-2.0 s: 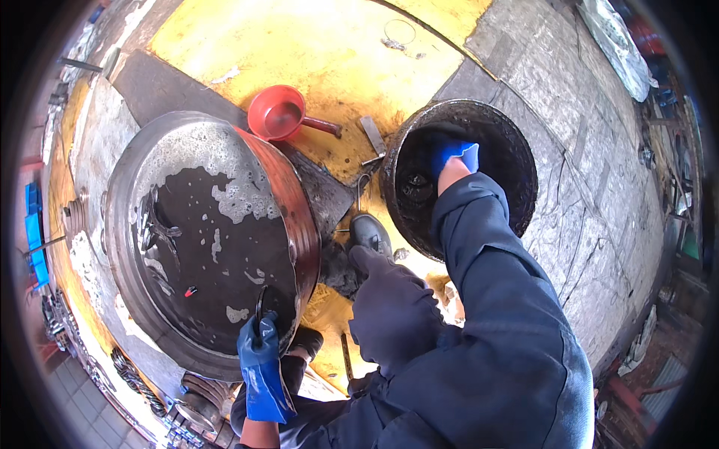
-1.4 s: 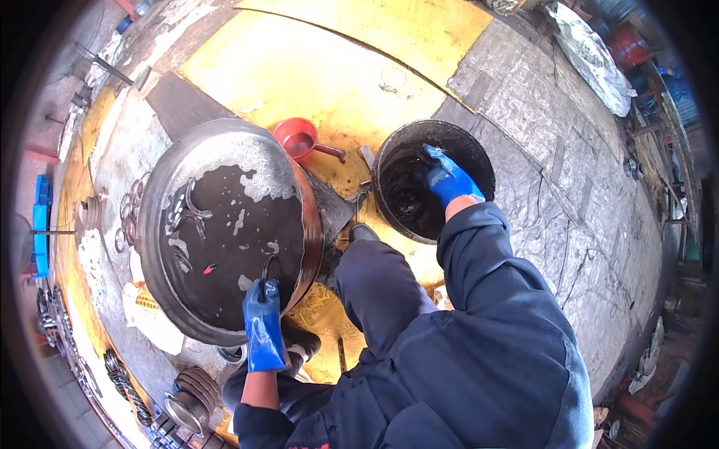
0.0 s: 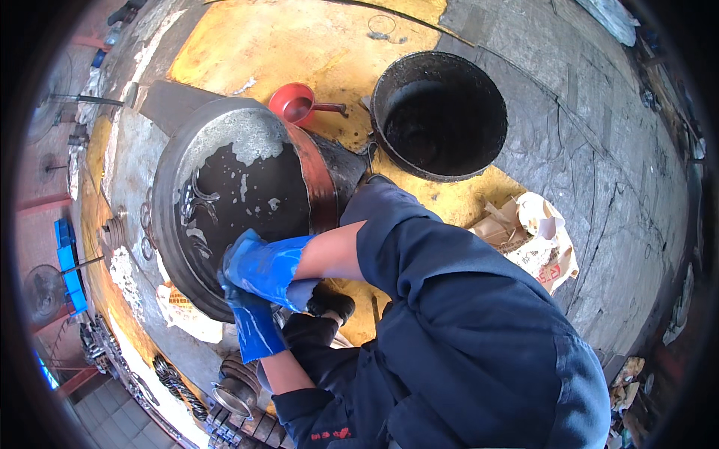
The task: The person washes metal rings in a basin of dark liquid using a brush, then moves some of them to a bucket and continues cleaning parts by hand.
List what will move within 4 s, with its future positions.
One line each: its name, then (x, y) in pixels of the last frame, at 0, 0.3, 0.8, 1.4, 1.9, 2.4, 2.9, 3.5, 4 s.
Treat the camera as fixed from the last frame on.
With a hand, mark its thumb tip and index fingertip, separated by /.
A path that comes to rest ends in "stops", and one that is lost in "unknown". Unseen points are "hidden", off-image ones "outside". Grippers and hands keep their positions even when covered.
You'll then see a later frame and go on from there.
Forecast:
stack of dark metal rings: hidden (228, 268) (217, 271) (225, 268) (229, 263) (242, 263) (237, 271) (251, 252) (233, 233)
single metal ring: hidden hidden (222, 259) (215, 244) hidden hidden hidden hidden hidden
single metal ring: hidden hidden hidden hidden hidden hidden hidden (453, 91) (240, 226)
left hand: (224, 271)/(243, 250) (213, 274)/(219, 261) (190, 287)/(200, 269) (200, 270)/(217, 248) (223, 254)/(229, 249) (230, 267)/(236, 262) (221, 276)/(228, 265) (233, 240)/(237, 255) (235, 239)/(240, 222)
right hand: (238, 278)/(240, 270) (213, 219)/(225, 210) (226, 252)/(239, 239) (206, 218)/(213, 221) (283, 121)/(298, 105) (467, 129)/(463, 124) (452, 144)/(448, 138) (428, 94)/(430, 86) (197, 213)/(204, 204)

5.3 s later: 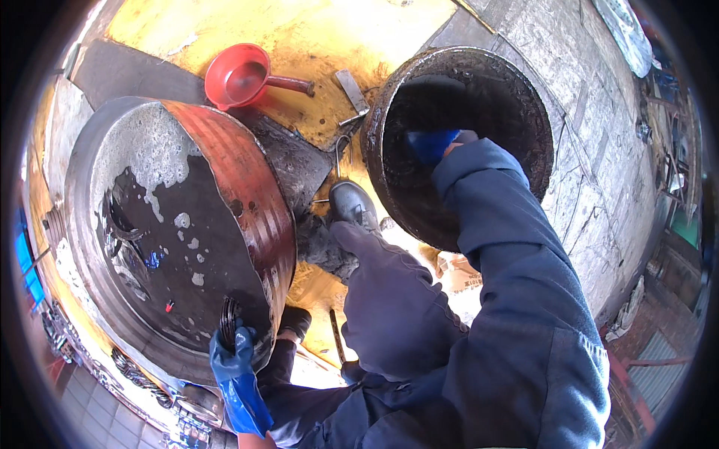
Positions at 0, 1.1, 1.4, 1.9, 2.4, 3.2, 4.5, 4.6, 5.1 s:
stack of dark metal rings: (229, 322) (226, 318) (226, 317) (224, 312) (215, 315) (197, 305) (214, 292) (213, 295) (177, 325)
bunch of oily metal rings: hidden (403, 157) (409, 155) (455, 136) (474, 147) (202, 209) (209, 293) (211, 298) (212, 307)
left hand: (241, 330)/(235, 324) (239, 328)/(232, 320) (238, 327)/(233, 319) (237, 320)/(232, 309) (227, 321)/(224, 309) (163, 296)/(184, 288) (225, 300)/(219, 285) (226, 309)/(218, 289) (147, 336)/(152, 309)
right hand: (411, 152)/(406, 142) (421, 132)/(423, 119) (424, 142)/(422, 131) (460, 133)/(460, 118) (486, 133)/(481, 114) (211, 181)/(221, 148) (189, 296)/(194, 286) (196, 304)/(196, 294) (205, 298)/(201, 295)

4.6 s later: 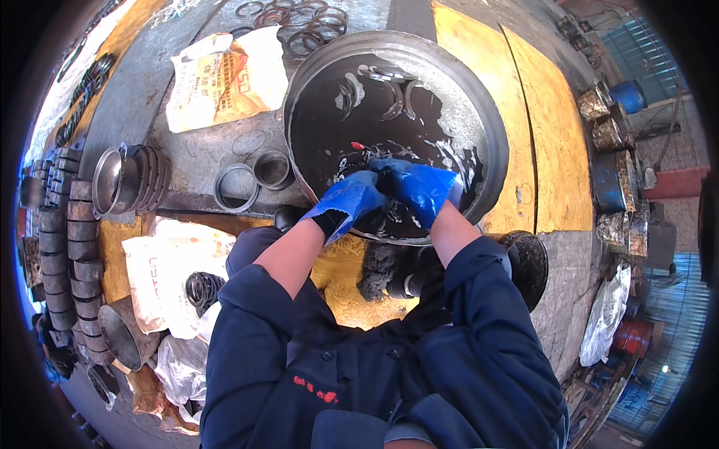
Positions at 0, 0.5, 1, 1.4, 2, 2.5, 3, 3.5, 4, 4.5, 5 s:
stack of dark metal rings: (380, 182) (353, 149) (342, 141) (350, 150) (352, 146) (348, 144) (351, 140) hidden hidden hidden hidden
bunch of oily metal rings: (389, 182) (382, 184) (388, 187) (392, 187) (387, 206) (385, 204) (391, 202) hidden hidden hidden hidden
left hand: (380, 196)/(379, 184) (328, 112)/(358, 122) (329, 117)/(345, 122) (344, 126)/(358, 124) (346, 159)/(358, 133) (345, 146)/(354, 127) (343, 154)/(354, 127) (353, 142)/(360, 121) (350, 136)/(365, 121) (364, 132)/(376, 117) (361, 126)/(371, 117)
right hand: (381, 169)/(368, 165) (395, 178)/(381, 171) (398, 176)/(385, 175) (395, 175)/(387, 174) (394, 185)/(385, 187) (387, 197)/(387, 192) (379, 201)/(383, 195) (388, 188)/(389, 186) (377, 182)/(373, 184) stops

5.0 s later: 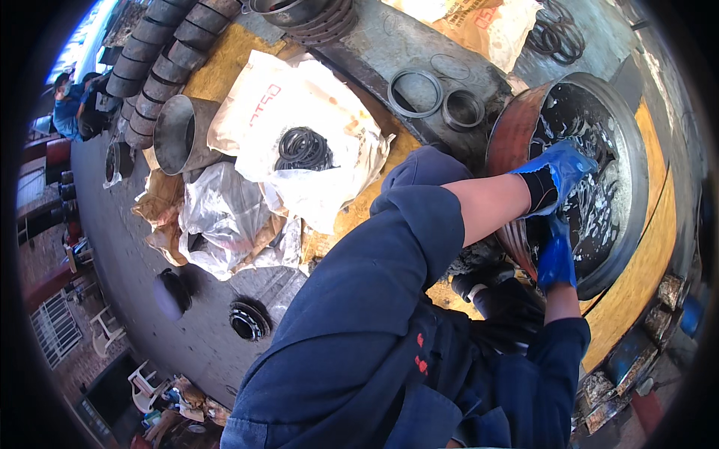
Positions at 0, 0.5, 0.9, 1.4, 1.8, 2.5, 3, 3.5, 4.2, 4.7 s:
bunch of oily metal rings: hidden hidden hidden hidden hidden hidden hidden hidden (534, 210) (524, 225)
left hand: (575, 163)/(583, 163) (579, 170)/(586, 172) (576, 166)/(584, 165) (569, 172)/(586, 172) (569, 171)/(584, 169) (587, 155)/(592, 163) (588, 159)/(586, 166) (575, 163)/(584, 158) (572, 163)/(577, 156) (565, 165)/(582, 158)
right hand: (543, 209)/(534, 206) (549, 219)/(542, 216) (546, 215)/(539, 213) (546, 216)/(540, 213) (543, 213)/(537, 210) (542, 207)/(539, 204) (540, 199)/(537, 197) (547, 202)/(546, 199) (525, 214)/(528, 206) (520, 216)/(523, 212)

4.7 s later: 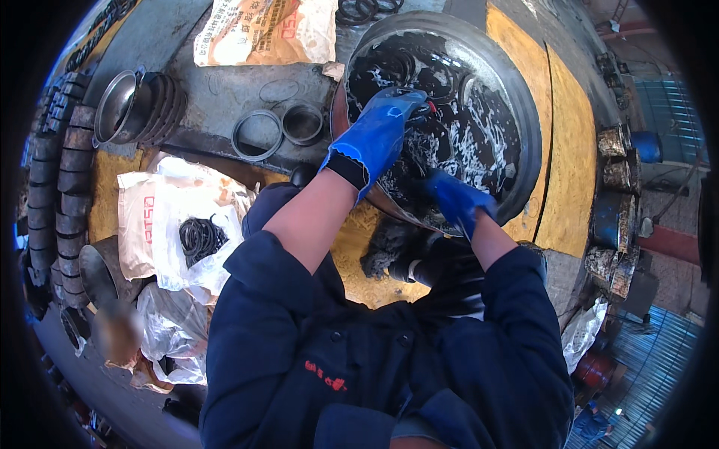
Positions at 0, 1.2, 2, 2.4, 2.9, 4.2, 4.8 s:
stack of dark metal rings: (417, 112) (420, 110) (404, 150) (396, 178) (381, 157) (402, 130) (389, 146)
bunch of oily metal rings: (420, 189) (422, 160) (449, 153) (451, 153) (436, 162) (434, 158) (439, 153)
left hand: (413, 116)/(427, 99) (411, 119)/(431, 102) (417, 113)/(418, 131) (416, 126)/(418, 151) (402, 112)/(395, 127) (404, 99)/(411, 104) (418, 121)/(411, 123)
right hand: (410, 184)/(414, 177) (410, 174)/(412, 170) (456, 141)/(446, 141) (467, 144)/(457, 141) (445, 150)/(436, 153) (449, 144)/(438, 137) (454, 139)/(445, 137)

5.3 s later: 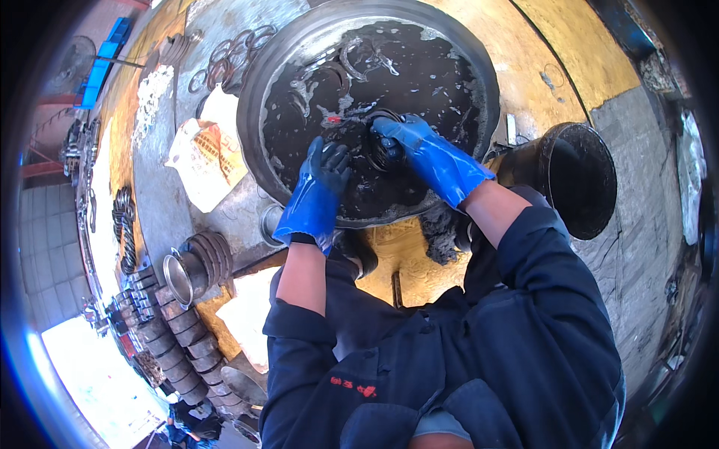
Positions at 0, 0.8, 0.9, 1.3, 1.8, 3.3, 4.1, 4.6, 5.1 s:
stack of dark metal rings: (335, 171) (353, 175) (377, 177) hidden hidden hidden (384, 176) (381, 166) (382, 163)
bunch of oily metal rings: (384, 140) (377, 165) (396, 144) hidden hidden hidden hidden hidden hidden
left hand: (321, 140)/(339, 141) (350, 158)/(357, 155) (366, 174)/(373, 165) (339, 168)/(344, 159) (340, 160)/(344, 151) (346, 161)/(351, 155) (368, 165)/(371, 158) (382, 166)/(385, 160) (379, 163)/(380, 160)
right hand: (374, 123)/(374, 129) (373, 170)/(383, 162) (384, 146)/(392, 140) (386, 126)/(386, 121) (388, 122)/(387, 117) (384, 118)/(381, 111) (411, 75)/(408, 71) (417, 68)/(417, 65) (415, 65)/(416, 62)

